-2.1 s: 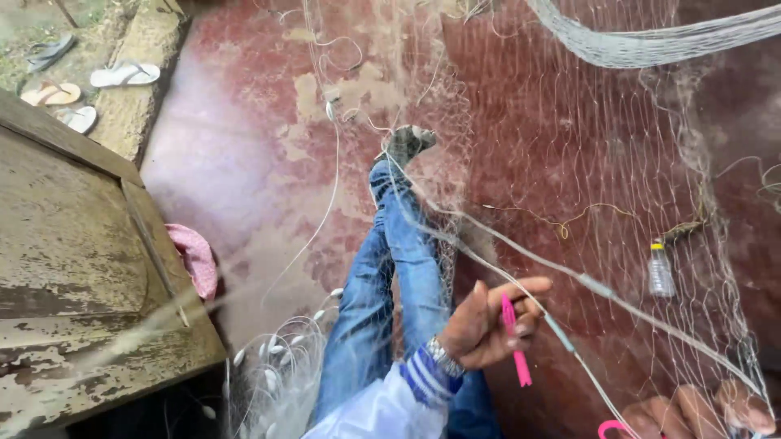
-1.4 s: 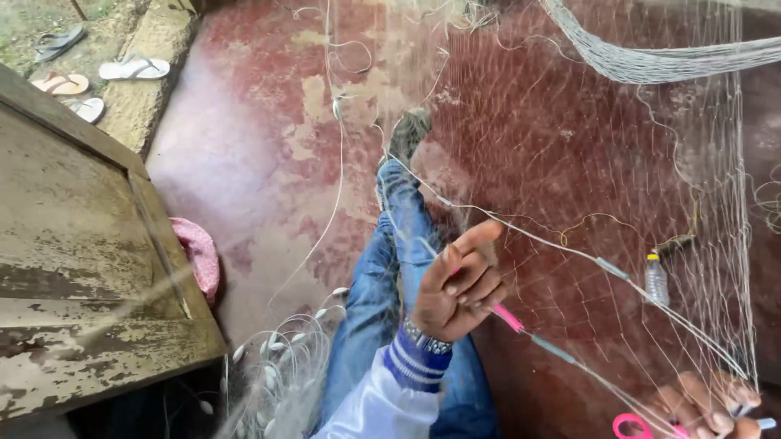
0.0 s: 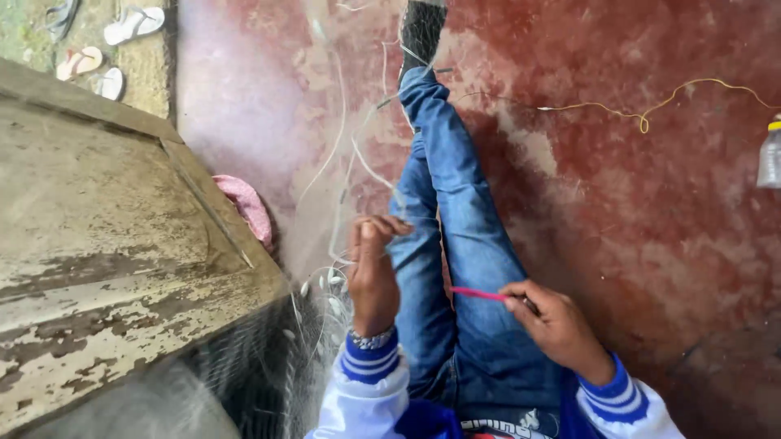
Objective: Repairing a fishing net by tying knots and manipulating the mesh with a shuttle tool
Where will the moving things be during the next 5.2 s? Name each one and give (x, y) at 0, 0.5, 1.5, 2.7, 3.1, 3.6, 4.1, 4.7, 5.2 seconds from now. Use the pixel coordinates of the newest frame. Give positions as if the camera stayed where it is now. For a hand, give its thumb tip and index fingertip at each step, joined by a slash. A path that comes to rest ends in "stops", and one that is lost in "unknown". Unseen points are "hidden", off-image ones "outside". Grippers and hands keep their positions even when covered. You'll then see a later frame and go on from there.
white fishing net with rope: (366, 201) (388, 198) (499, 196) (527, 184) (528, 183) (529, 184) (497, 183) (458, 201) (456, 201)
pink netting shuttle: (486, 295) (469, 324) (484, 335) stops
pink-handled scissors: (527, 304) (549, 317) (555, 326) (581, 370) (575, 375) (576, 368) (595, 303) (522, 241) (498, 233)
left hand: (369, 227)/(390, 232) (360, 242)/(381, 247) (422, 246)/(445, 260) (476, 209)/(482, 203) (497, 213)/(508, 196) (464, 211)/(476, 208) (463, 236)/(478, 241) (473, 246)/(481, 243) (486, 246)/(490, 240)
right hand: (510, 307)/(503, 300) (485, 325)/(481, 319) (590, 282)/(586, 269) (632, 348)/(632, 336) (624, 353)/(619, 343) (623, 343)/(620, 332) (646, 258)/(592, 239) (527, 242)/(528, 230) (508, 231)/(507, 217)

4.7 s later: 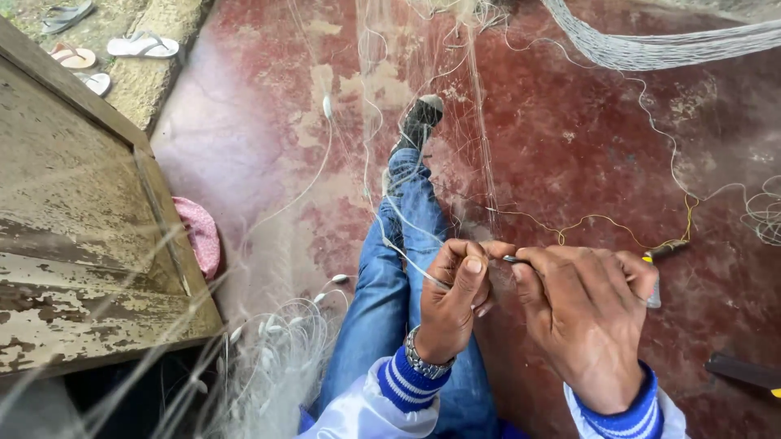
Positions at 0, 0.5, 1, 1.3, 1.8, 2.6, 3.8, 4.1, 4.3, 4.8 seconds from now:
white fishing net with rope: (470, 226) (467, 226) (464, 201) (458, 206) (458, 210) (452, 210) (455, 217) (445, 216) (453, 208) (509, 228)
pink-handled scissors: (519, 260) (501, 252) (518, 259) (516, 265) (506, 256) (500, 252) (520, 261) (481, 302) (516, 314) (599, 324)
left hand: (475, 264)/(478, 265) (483, 268)/(484, 265) (477, 245)/(472, 215) (472, 234)/(475, 227) (459, 232)/(463, 234) (468, 238)/(470, 227) (466, 249)/(470, 249) (447, 245)/(449, 241) (428, 243)/(443, 236) (406, 235)/(416, 215)
right hand: (522, 262)/(526, 251) (508, 253)/(512, 239) (526, 272)/(522, 250) (520, 273)/(514, 255) (514, 259)/(507, 253) (510, 259)/(508, 248) (519, 236)/(509, 229) (495, 269)/(488, 260) (538, 284)/(523, 283) (637, 312)/(624, 305)

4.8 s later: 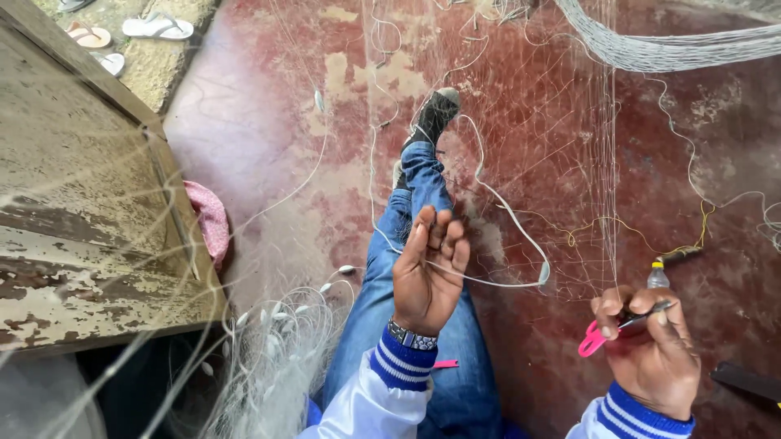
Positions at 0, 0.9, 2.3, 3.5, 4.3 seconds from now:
white fishing net with rope: (525, 226) (523, 229) (492, 241) (459, 244) (459, 245)
pink-handled scissors: (613, 327) (607, 333) (571, 310) (519, 305) (498, 291)
left hand: (418, 229)/(429, 209) (445, 245)/(463, 247) (465, 286)/(453, 272) stops
right hand: (654, 316)/(640, 309) (647, 329)/(629, 319) (598, 298)/(581, 294) (506, 313)/(508, 296) (498, 301)/(499, 285)

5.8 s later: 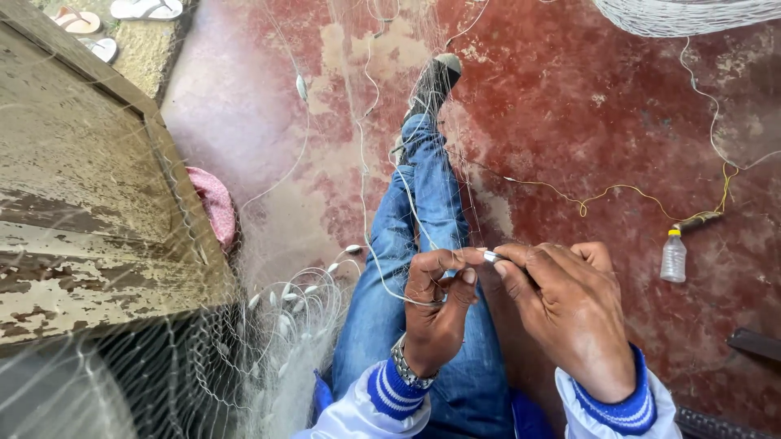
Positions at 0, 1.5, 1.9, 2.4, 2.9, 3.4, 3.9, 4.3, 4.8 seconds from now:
white fishing net with rope: (458, 232) (460, 226) (459, 225) (430, 226) (434, 220) (437, 222) (441, 228) stops
pink-handled scissors: (494, 257) (545, 283) (532, 285) (515, 257) (492, 267) (496, 264) (507, 260) (508, 272) (485, 266)
left hand: (473, 279)/(458, 267) (387, 232)/(392, 223) (398, 242)/(407, 244) (402, 261)/(413, 265) (388, 263)/(407, 257) (419, 275)/(401, 260) (447, 274)/(414, 268) stops
right hand: (500, 270)/(500, 253) (576, 268)/(562, 263) (562, 269)/(548, 268) (525, 227)/(520, 215) (468, 252)/(461, 247) (483, 245)/(473, 243) (488, 249)/(480, 247) (520, 250)/(501, 237) (481, 269)/(477, 253)

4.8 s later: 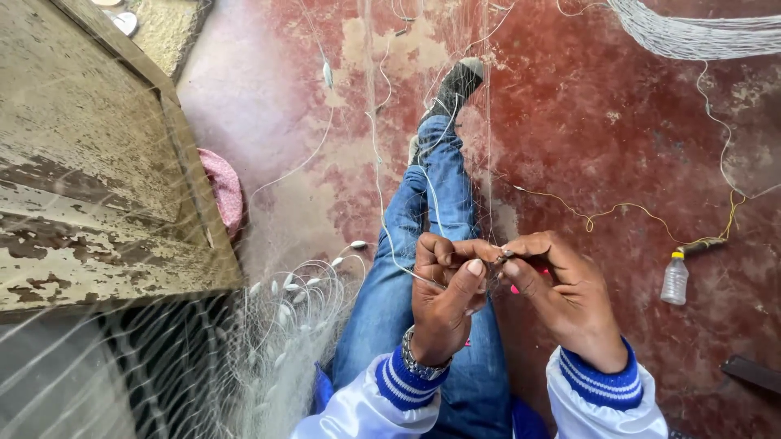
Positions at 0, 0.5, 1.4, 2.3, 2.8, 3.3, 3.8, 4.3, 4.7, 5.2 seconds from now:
white fishing net with rope: (470, 226) (472, 224) (487, 209) (470, 201) stops
pink-handled scissors: (515, 266) (539, 267) (544, 263) (529, 245) (541, 252) (515, 236) (537, 237) (536, 234) (537, 226) (532, 227)
left hand: (475, 268)/(444, 261) (477, 266)/(445, 262) (433, 229)/(430, 243) (426, 240)/(438, 239) (417, 228)/(429, 230) (421, 226)/(434, 229) (425, 226)/(435, 231) (425, 225)/(433, 229) (436, 225)/(433, 232) (484, 225)/(441, 236)
right hand: (511, 268)/(508, 253) (512, 262)/(506, 248) (522, 241)/(512, 240) (510, 221)/(500, 225) (547, 220)/(520, 209) (521, 231)/(502, 221) (515, 233)/(512, 219) (505, 228)/(501, 215) (506, 222)/(499, 210) (498, 234)/(498, 215)

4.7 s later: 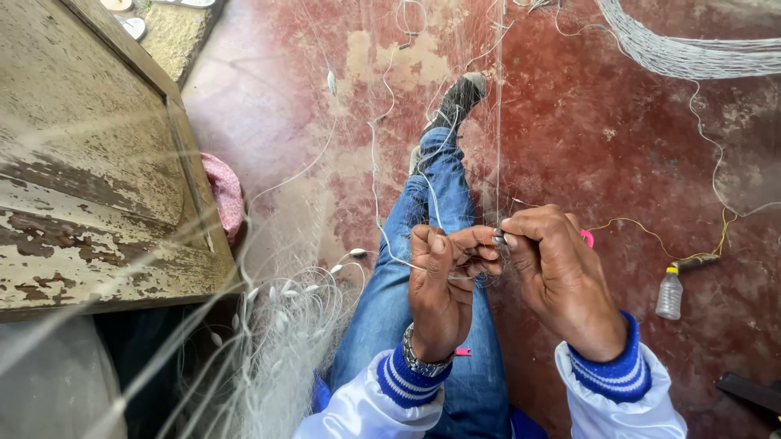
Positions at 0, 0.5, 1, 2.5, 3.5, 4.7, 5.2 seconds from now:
white fishing net with rope: (476, 213) (471, 214) (470, 206) (464, 210) (447, 207) (461, 191) (469, 192)
pink-handled scissors: (537, 238) (532, 239) (535, 238) (519, 241) (500, 241) (539, 258) (525, 214)
left hand: (438, 235)/(434, 242) (485, 236)/(442, 246) (462, 232)/(438, 247) (466, 236)/(434, 257) (429, 230)/(422, 244) (441, 209)/(454, 210) (467, 227)/(474, 229)
right hand: (507, 233)/(500, 222) (499, 245)/(499, 226) (510, 240)/(506, 225) (488, 240)/(493, 223) (505, 217)/(493, 213) (546, 224)/(536, 223) (507, 216)/(505, 200)

